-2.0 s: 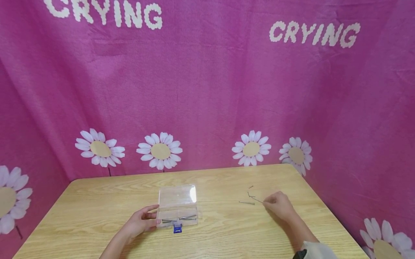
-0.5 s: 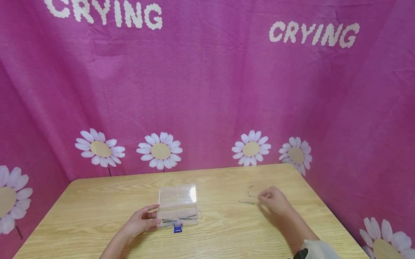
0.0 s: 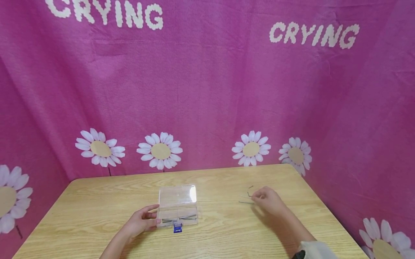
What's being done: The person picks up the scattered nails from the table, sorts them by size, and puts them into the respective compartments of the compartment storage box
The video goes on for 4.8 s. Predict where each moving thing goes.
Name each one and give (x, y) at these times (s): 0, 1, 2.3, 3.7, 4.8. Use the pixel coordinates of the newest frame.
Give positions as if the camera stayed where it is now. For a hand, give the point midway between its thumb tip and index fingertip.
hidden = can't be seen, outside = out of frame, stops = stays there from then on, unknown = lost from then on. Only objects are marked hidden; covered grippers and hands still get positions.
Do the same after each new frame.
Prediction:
long silver nail: (245, 197) (227, 201) (202, 208) (186, 216) hidden
right hand: (253, 195) (235, 197) (210, 204) (196, 212) (206, 203)

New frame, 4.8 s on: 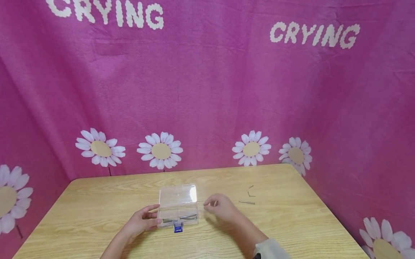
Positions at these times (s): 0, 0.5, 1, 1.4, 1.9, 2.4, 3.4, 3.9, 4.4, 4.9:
long silver nail: (247, 203) (247, 203) (247, 203) (247, 203) (247, 203) (246, 203) (245, 198) (237, 198) (227, 200) (214, 202)
right hand: (207, 203) (226, 198) (242, 196) (250, 197) (250, 199) (251, 200) (251, 197) (243, 197) (233, 198) (222, 200)

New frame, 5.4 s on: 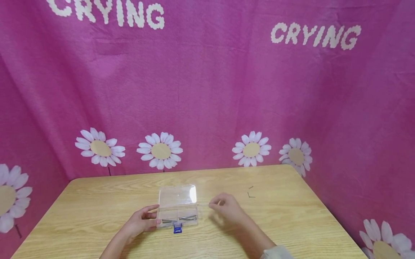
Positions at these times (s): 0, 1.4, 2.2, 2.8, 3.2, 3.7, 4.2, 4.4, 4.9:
long silver nail: (204, 206) (186, 216) (187, 217) hidden hidden hidden hidden hidden hidden
right hand: (212, 202) (194, 212) (195, 211) (213, 201) (233, 197) (249, 195) (255, 195) stops

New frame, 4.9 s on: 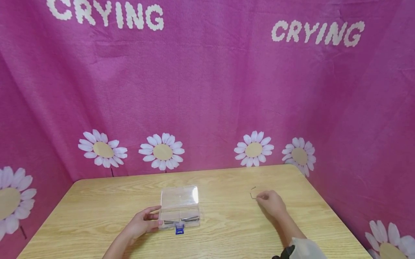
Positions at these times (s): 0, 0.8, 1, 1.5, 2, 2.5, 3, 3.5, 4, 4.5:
short dark nail: (254, 199) (253, 198) (249, 197) (236, 199) (221, 199) (208, 202) (196, 206) (188, 207) stops
right hand: (258, 195) (256, 195) (251, 195) (239, 196) (225, 196) (213, 199) (201, 203) (194, 205) stops

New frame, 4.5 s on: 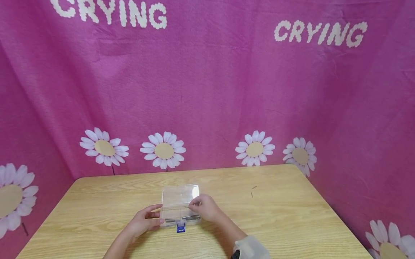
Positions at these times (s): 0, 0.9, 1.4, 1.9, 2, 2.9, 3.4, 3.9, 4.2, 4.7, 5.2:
short dark nail: (252, 194) (252, 194) (252, 194) (252, 194) (252, 194) (252, 194) (251, 194) (250, 195) (245, 195) (237, 194) (228, 195)
right hand: (193, 204) (205, 196) (223, 192) (244, 190) (247, 190) (254, 194) (255, 193) (253, 193) (248, 192) (240, 192) (231, 192)

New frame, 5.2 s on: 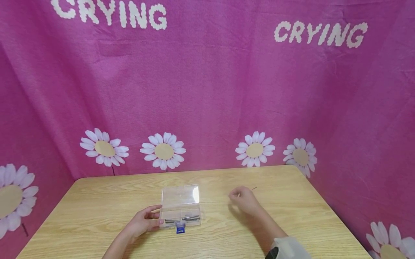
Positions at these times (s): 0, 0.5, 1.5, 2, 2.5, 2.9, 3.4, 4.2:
short dark nail: (228, 196) (217, 198) (192, 206) (190, 208) stops
right hand: (231, 193) (221, 195) (197, 204) (195, 206) (196, 204) (198, 202) (218, 193) (254, 186)

